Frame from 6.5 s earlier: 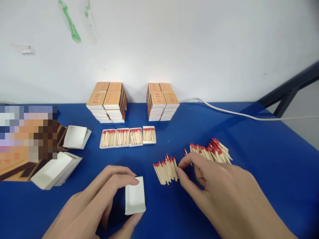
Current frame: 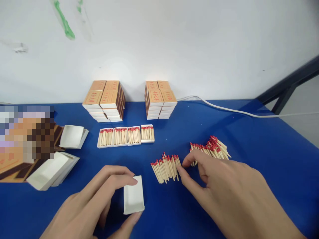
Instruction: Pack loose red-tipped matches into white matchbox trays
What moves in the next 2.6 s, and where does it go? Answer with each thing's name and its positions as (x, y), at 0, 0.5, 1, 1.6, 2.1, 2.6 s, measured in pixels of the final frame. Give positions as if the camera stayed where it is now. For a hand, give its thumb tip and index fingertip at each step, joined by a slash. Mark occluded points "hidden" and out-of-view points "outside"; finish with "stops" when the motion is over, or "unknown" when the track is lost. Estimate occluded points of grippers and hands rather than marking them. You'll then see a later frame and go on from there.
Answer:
small pile of red-tipped matches: (165, 169) (163, 169) (157, 169) stops
left hand: (132, 191)/(138, 180) (136, 207)/(138, 184) (136, 207)/(139, 182) (137, 204)/(135, 181) (135, 205)/(134, 181) (129, 181)/(136, 181)
right hand: (186, 164)/(191, 172) (180, 163)/(185, 171) (176, 169)/(179, 172) (204, 154)/(198, 151) (194, 152)/(196, 156) (178, 149)/(189, 155)

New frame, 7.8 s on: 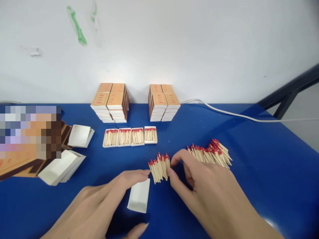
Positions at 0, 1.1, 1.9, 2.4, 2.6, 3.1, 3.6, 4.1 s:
white matchbox tray: (139, 196) (138, 208) (140, 206) stops
red-tipped match: hidden hidden hidden (189, 153) (187, 153) (184, 153) (172, 157) (160, 169)
left hand: (148, 199)/(151, 174) (144, 226)/(140, 179) (134, 208)/(143, 198) (136, 214)/(146, 180) (136, 215)/(146, 185) (138, 214)/(147, 176) (143, 206)/(150, 180) (142, 213)/(151, 184)
right hand: (172, 166)/(176, 170) (157, 169)/(169, 167) (171, 162)/(176, 157) (199, 155)/(201, 159) (196, 154)/(198, 162) (194, 153)/(193, 161) (174, 158)/(178, 166) (160, 166)/(164, 173)

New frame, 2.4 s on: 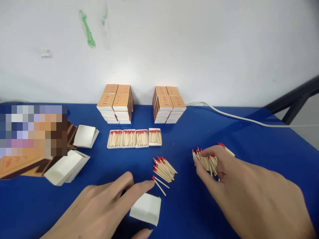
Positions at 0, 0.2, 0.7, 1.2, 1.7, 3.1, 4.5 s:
white matchbox tray: (146, 208) (146, 208) (146, 208) (146, 208) (146, 208) (146, 208) (146, 202)
red-tipped match: (195, 157) (193, 157) (190, 157) (178, 160) (166, 173) hidden hidden
left hand: (141, 217)/(151, 183) (141, 218)/(151, 188) (143, 218)/(152, 179) (148, 210)/(155, 183) (148, 218)/(156, 188) (149, 223)/(145, 185) (144, 204)/(145, 196)
right hand: (206, 159)/(207, 163) (203, 158)/(204, 166) (201, 157)/(199, 165) (180, 162)/(184, 170) (166, 169)/(170, 176) (161, 173)/(168, 166) (161, 190)/(162, 195)

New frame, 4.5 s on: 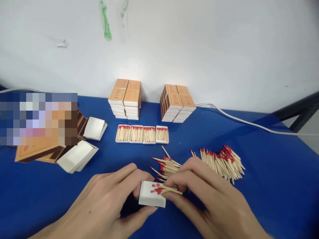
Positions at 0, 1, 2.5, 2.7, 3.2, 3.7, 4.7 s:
white matchbox tray: (152, 195) (154, 203) (161, 203) (161, 205) (162, 203) (162, 204) (165, 210)
small bunch of red-tipped matches: (166, 189) (152, 198) (160, 197) (160, 197) (162, 201) (160, 200) (164, 206)
left hand: (149, 197)/(151, 189) (152, 204)/(149, 201) (150, 204)/(150, 203) (152, 208)/(155, 215) (156, 205)/(156, 213) (150, 213)/(155, 193) (147, 210)/(160, 196)
right hand: (169, 184)/(169, 190) (160, 197)/(160, 203) (165, 193)/(161, 195) (167, 191)/(160, 190) (171, 182)/(165, 183) (167, 151)/(172, 154) (169, 152)/(174, 155)

